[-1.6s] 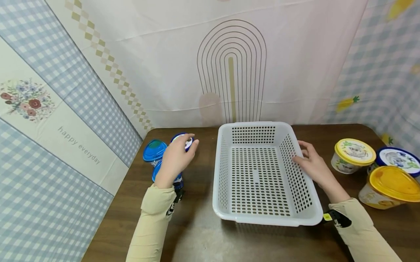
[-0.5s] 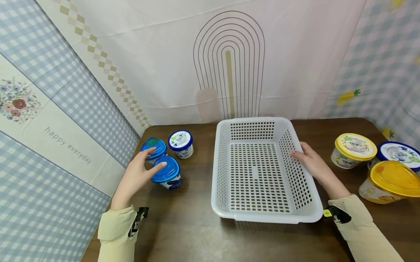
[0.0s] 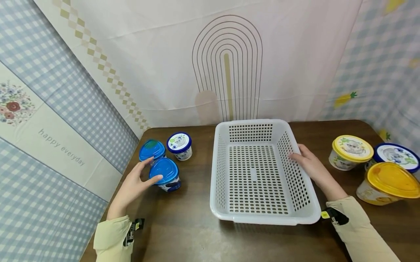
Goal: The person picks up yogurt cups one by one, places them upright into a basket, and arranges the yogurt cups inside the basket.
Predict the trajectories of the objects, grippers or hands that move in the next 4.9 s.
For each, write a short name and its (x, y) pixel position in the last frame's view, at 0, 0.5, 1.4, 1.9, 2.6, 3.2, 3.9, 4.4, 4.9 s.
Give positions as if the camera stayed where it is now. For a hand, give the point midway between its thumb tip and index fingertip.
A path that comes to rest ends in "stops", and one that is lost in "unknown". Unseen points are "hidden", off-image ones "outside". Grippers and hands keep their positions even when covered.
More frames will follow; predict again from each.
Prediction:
yogurt cup with blue triangular lid: (166, 175) (166, 175) (166, 175) (166, 174) (168, 171) (169, 163) (188, 132) (205, 106) (221, 98)
left hand: (159, 166) (160, 170) (161, 170) (161, 170) (162, 166) (163, 158) (184, 126) (200, 100) (214, 91)

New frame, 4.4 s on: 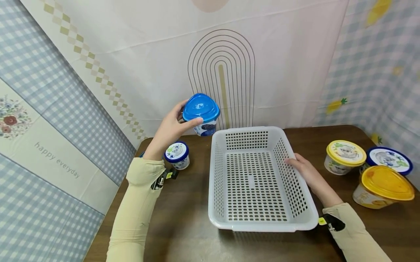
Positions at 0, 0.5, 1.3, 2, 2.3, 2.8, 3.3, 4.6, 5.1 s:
yogurt cup with blue triangular lid: (202, 114) (217, 106) (239, 106) (254, 113) (260, 117) (264, 124) (266, 130) (266, 137) (265, 141)
left hand: (196, 109) (210, 100) (233, 100) (248, 107) (256, 109) (261, 117) (264, 122) (264, 129) (264, 132)

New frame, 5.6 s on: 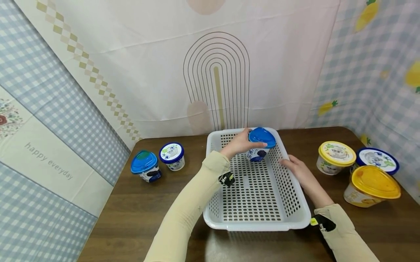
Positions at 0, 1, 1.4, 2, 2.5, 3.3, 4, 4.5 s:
left hand: (260, 136) (259, 138) (258, 139) (257, 140) (258, 140) (259, 139) (258, 137) (251, 135)

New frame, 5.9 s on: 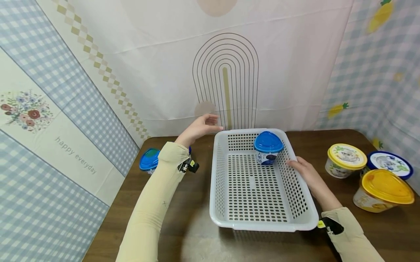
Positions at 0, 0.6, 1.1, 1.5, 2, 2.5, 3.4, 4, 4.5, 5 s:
left hand: (222, 123) (197, 116) (168, 117) (150, 125) (144, 136) (145, 147) unknown

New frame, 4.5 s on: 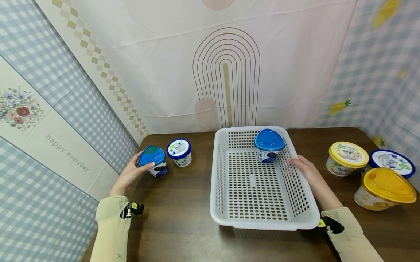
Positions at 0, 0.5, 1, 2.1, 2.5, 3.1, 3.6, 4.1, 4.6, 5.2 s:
yogurt cup with blue triangular lid and green patch: (154, 161) (154, 161) (150, 160) (141, 147) (140, 137) (154, 129) (183, 117) (217, 108) (229, 116) (237, 133)
left hand: (149, 156) (150, 157) (145, 156) (135, 142) (134, 133) (149, 123) (179, 111) (214, 101) (226, 109) (236, 125)

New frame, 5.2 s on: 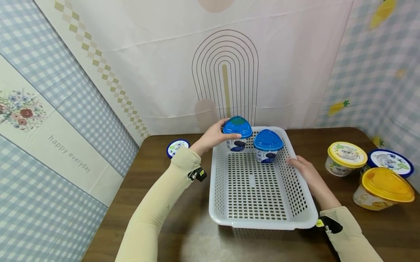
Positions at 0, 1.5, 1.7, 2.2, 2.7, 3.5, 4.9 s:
yogurt cup with blue triangular lid and green patch: (237, 134) (238, 142) stops
left hand: (236, 127) (239, 136) (239, 137) (240, 137) (240, 139) (237, 140) (241, 141)

